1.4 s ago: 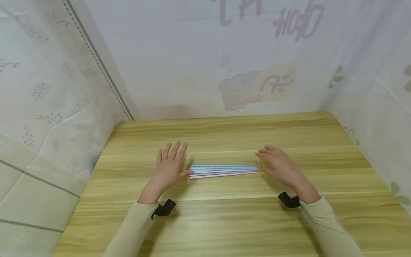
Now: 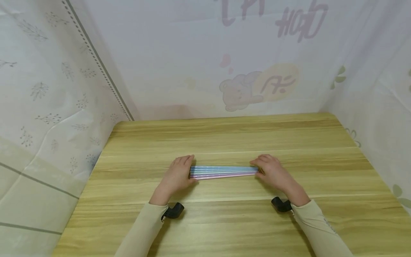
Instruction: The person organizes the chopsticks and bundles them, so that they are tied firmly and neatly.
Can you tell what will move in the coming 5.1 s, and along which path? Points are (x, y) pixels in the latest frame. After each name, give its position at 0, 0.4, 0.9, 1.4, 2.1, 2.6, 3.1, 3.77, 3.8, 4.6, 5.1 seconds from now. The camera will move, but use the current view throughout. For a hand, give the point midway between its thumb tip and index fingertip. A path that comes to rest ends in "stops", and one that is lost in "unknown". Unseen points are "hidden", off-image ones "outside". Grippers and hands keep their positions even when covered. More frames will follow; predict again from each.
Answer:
left hand: (190, 169) (192, 170) (193, 172) (193, 175) (193, 176) (192, 178) (193, 179) (193, 178) (193, 178) (190, 177) (192, 175)

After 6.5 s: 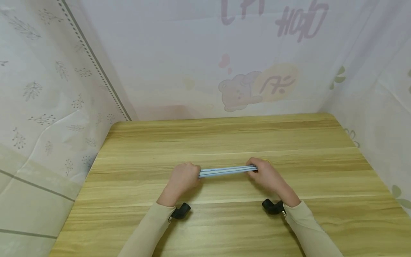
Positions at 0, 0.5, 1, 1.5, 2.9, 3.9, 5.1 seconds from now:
left hand: (192, 179) (194, 178) (194, 176) (193, 175) (197, 174) (197, 172) (195, 170)
right hand: (240, 172) (243, 160) (241, 156) (239, 155) (240, 151) (244, 150) (268, 168)

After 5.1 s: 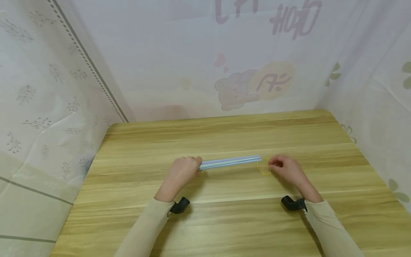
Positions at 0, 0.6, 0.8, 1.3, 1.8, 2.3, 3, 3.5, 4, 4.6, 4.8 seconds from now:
yellow rubber band: (264, 165) (264, 165) (264, 166) (264, 167) (264, 164) (264, 164) (265, 163) (262, 163) (254, 161) (246, 161) (246, 161)
right hand: (266, 166) (264, 173) (263, 174) (265, 177) (263, 169) (261, 167) (261, 160) (254, 158) (247, 158) (240, 161) (241, 164)

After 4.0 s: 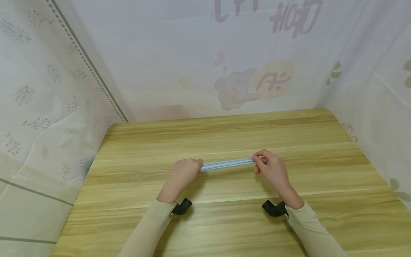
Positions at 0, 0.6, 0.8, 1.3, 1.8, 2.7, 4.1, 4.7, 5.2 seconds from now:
bundle of pastel chopsticks: (224, 165) (224, 163) (222, 161) (223, 157) (221, 153) (223, 154) (226, 156) (225, 154) (221, 152)
yellow rubber band: (255, 161) (246, 161) (246, 161) (247, 164) (244, 168) (255, 159) (249, 156) (250, 158) (245, 163)
left hand: (194, 173) (194, 171) (193, 170) (193, 165) (191, 162) (193, 164) (194, 165) (192, 163) (190, 161)
right hand: (248, 158) (241, 161) (241, 164) (243, 165) (236, 175) (254, 151) (246, 155) (245, 163) (239, 174)

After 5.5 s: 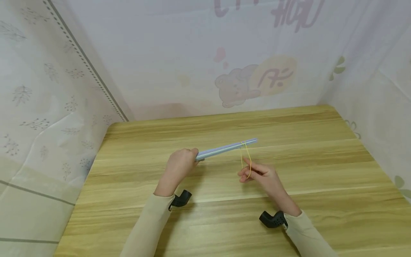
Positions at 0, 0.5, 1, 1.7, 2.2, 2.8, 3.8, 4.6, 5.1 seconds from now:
bundle of pastel chopsticks: (219, 150) (219, 149) (223, 154) (224, 157) stops
yellow rubber band: (246, 160) (249, 157) (256, 156) (253, 156) (249, 155) stops
right hand: (240, 165) (248, 153) (253, 151) (247, 152) (245, 153) (245, 154) (246, 159) (243, 159) (238, 162)

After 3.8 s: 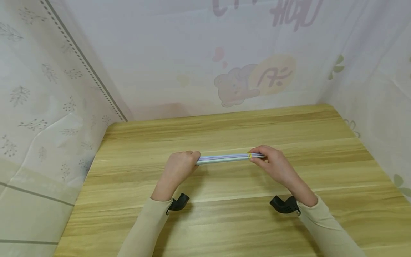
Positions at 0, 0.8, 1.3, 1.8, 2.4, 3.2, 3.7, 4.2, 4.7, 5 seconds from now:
right hand: (245, 158) (242, 159) (238, 161) (241, 160) (242, 161) (236, 160) (239, 161) (242, 162) (237, 160) (234, 160)

